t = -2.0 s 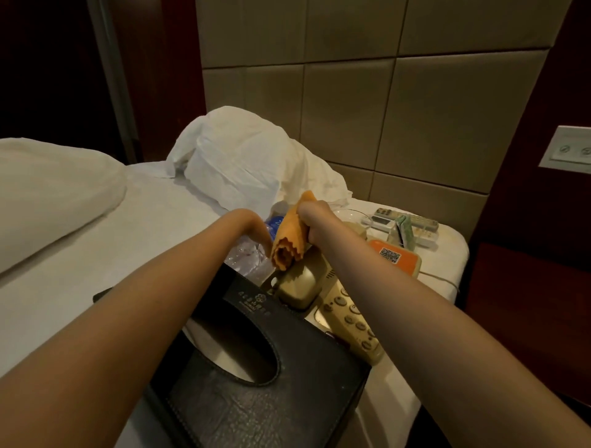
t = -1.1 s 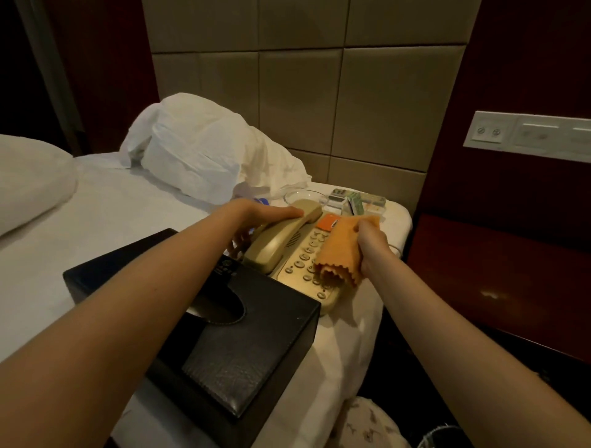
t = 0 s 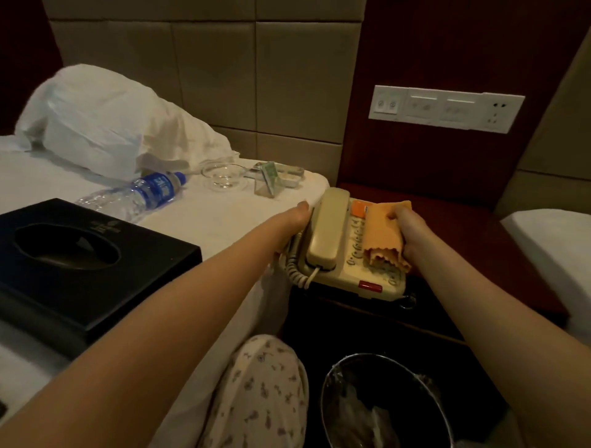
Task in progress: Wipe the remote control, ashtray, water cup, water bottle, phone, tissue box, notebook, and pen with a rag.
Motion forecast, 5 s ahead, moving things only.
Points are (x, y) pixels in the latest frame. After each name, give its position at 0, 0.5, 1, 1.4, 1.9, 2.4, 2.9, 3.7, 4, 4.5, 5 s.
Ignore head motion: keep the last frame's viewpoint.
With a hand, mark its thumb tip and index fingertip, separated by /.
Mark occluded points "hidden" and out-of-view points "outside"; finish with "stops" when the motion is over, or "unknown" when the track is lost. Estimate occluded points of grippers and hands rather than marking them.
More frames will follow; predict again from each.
orange cleaning rag: (383, 235) (392, 242) (328, 197) (331, 220) (364, 271) (352, 209) (307, 199) (338, 211) (339, 226) (349, 253) (370, 278)
beige corded telephone: (349, 246) (362, 256) (362, 259) (359, 261) (363, 253) (349, 257) (341, 255) (364, 262) (366, 258) (371, 257) (375, 255)
left hand: (304, 202)/(295, 224) (309, 235)/(308, 244) (312, 236)/(328, 247) (313, 235)/(331, 243) (312, 233)/(327, 242) (316, 230)/(332, 240) (314, 241)/(326, 242) (299, 239)/(315, 250) (291, 231)/(307, 247) (326, 237)/(330, 246) (327, 236)/(331, 245)
right hand: (386, 214)/(388, 217) (392, 217)/(395, 223) (333, 196)/(325, 189) (330, 222)/(320, 214) (341, 303)/(315, 283) (315, 227)/(311, 232) (313, 200)/(304, 201) (307, 249)/(302, 252) (308, 268)/(301, 271) (318, 295)/(301, 288) (368, 292)/(359, 268)

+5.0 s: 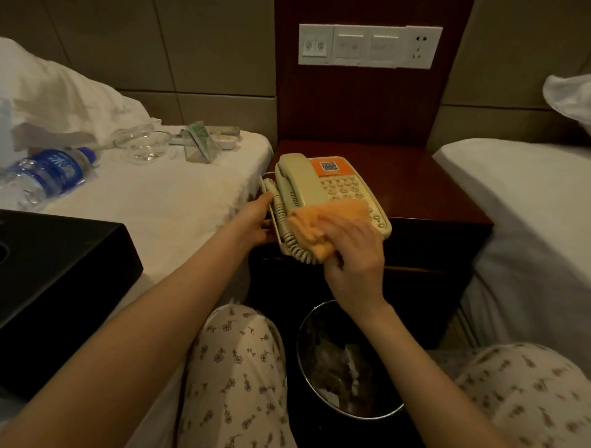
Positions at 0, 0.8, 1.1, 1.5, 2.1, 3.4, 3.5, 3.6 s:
orange cleaning rag: (325, 224) (343, 198) (317, 185) (325, 131) (270, 153) (373, 177) (375, 184) (378, 209)
beige corded telephone: (327, 203) (316, 210) (312, 212) (318, 216) (319, 219) (315, 206) stops
left hand: (276, 193)/(282, 203) (253, 197)/(254, 206) (253, 197)/(251, 207) (252, 197)/(250, 206) (251, 196)/(247, 205) (254, 185)/(266, 198) (252, 185)/(263, 197) (249, 187)/(258, 201)
right hand: (325, 238)/(313, 216) (343, 211)/(350, 184) (319, 194)/(322, 168) (327, 140)/(333, 117) (272, 154)/(274, 164) (376, 181)/(368, 175) (376, 191)/(371, 183) (377, 214)/(373, 201)

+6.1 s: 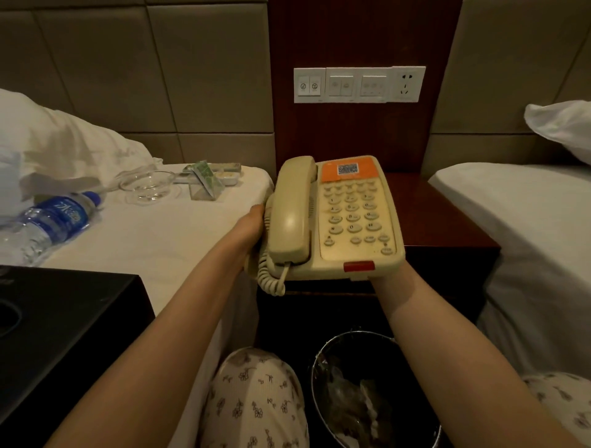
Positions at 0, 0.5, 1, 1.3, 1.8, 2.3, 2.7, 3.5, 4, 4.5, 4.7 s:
orange cleaning rag: hidden (378, 180) (391, 219) (378, 207) (307, 186) (226, 197) (214, 215) (132, 222) (7, 253) (182, 153) (288, 171)
beige corded telephone: hidden (327, 242) (322, 237) (308, 227) (231, 210) (158, 232) (156, 234) (128, 233) stops
black leather tissue box: (55, 333) (55, 333) (55, 333) (55, 333) (55, 333) (55, 333) (55, 333) (55, 333) outside (136, 237) (247, 226)

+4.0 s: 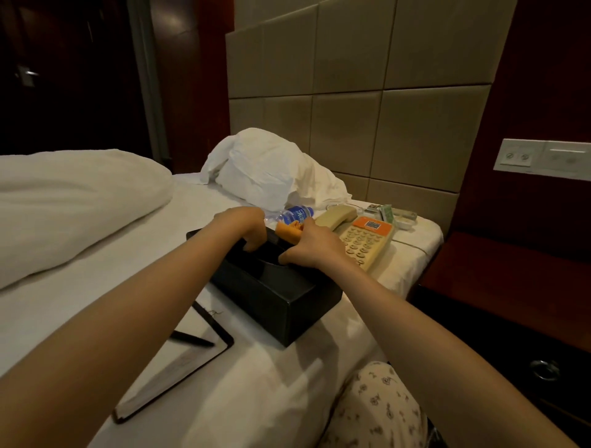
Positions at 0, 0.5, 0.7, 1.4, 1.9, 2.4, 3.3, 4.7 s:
orange cleaning rag: (290, 231) (398, 202) (475, 232) outside (572, 303) outside (583, 302) (570, 278)
black leather tissue box: (268, 279) (361, 245) (428, 264) (548, 310) (519, 328) (530, 324) (509, 320) (496, 344)
left hand: (240, 250)/(246, 243) (359, 213)/(347, 193) (424, 240)/(397, 208) (533, 324)/(499, 284) (521, 343)/(502, 335) (554, 357)/(524, 339) (544, 301)/(551, 324) (559, 343)/(548, 336)
right hand: (279, 255)/(301, 227) (374, 227)/(407, 202) (444, 253)/(488, 232) (573, 321)/outside (549, 327)/(585, 309) outside (590, 313)/(590, 287) (570, 278)/(558, 255)

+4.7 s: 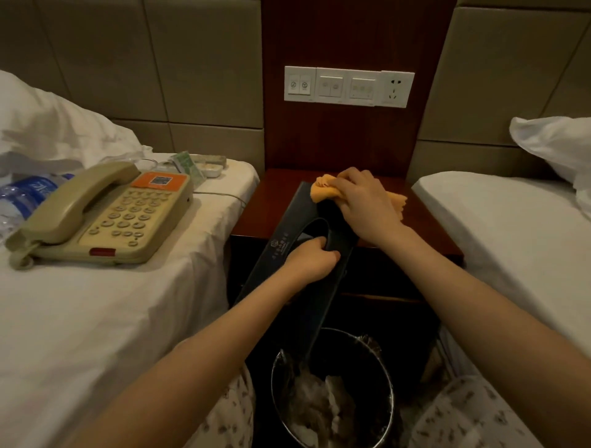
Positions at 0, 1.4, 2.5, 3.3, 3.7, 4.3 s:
orange cleaning rag: (337, 191) (295, 190) (380, 228) (372, 179) (306, 193) (326, 257)
black leather tissue box: (300, 268) (327, 268) (286, 224) (282, 232) (279, 238) (249, 215)
left hand: (338, 250)/(333, 245) (321, 278)/(331, 271) (286, 246)/(288, 246) (280, 212)/(286, 222) (273, 204)/(286, 208) (259, 182)/(252, 185)
right hand: (336, 192)/(327, 173) (303, 195)/(289, 182) (366, 211)/(358, 211) (368, 190)/(375, 171) (308, 216)/(309, 189) (317, 272)/(332, 246)

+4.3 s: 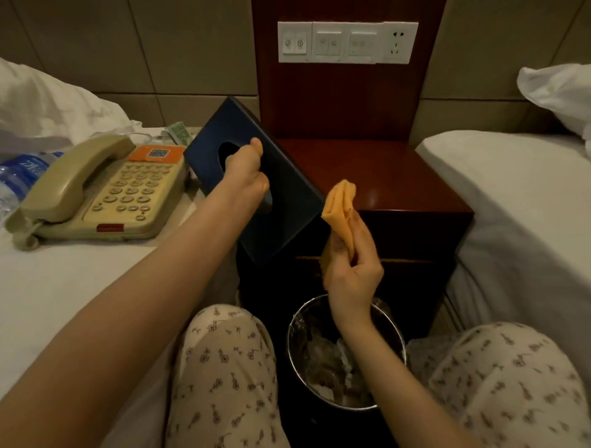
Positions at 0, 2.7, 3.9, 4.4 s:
orange cleaning rag: (340, 217) (336, 256) (381, 264) (393, 224)
black leather tissue box: (254, 183) (300, 213) (336, 210) (300, 202)
left hand: (263, 146)/(254, 151) (310, 178)/(308, 183) (346, 205)/(337, 220) (296, 183)/(288, 200)
right hand: (332, 233)/(346, 205) (339, 223)/(308, 222) (424, 201)/(380, 197) (379, 163)/(353, 176)

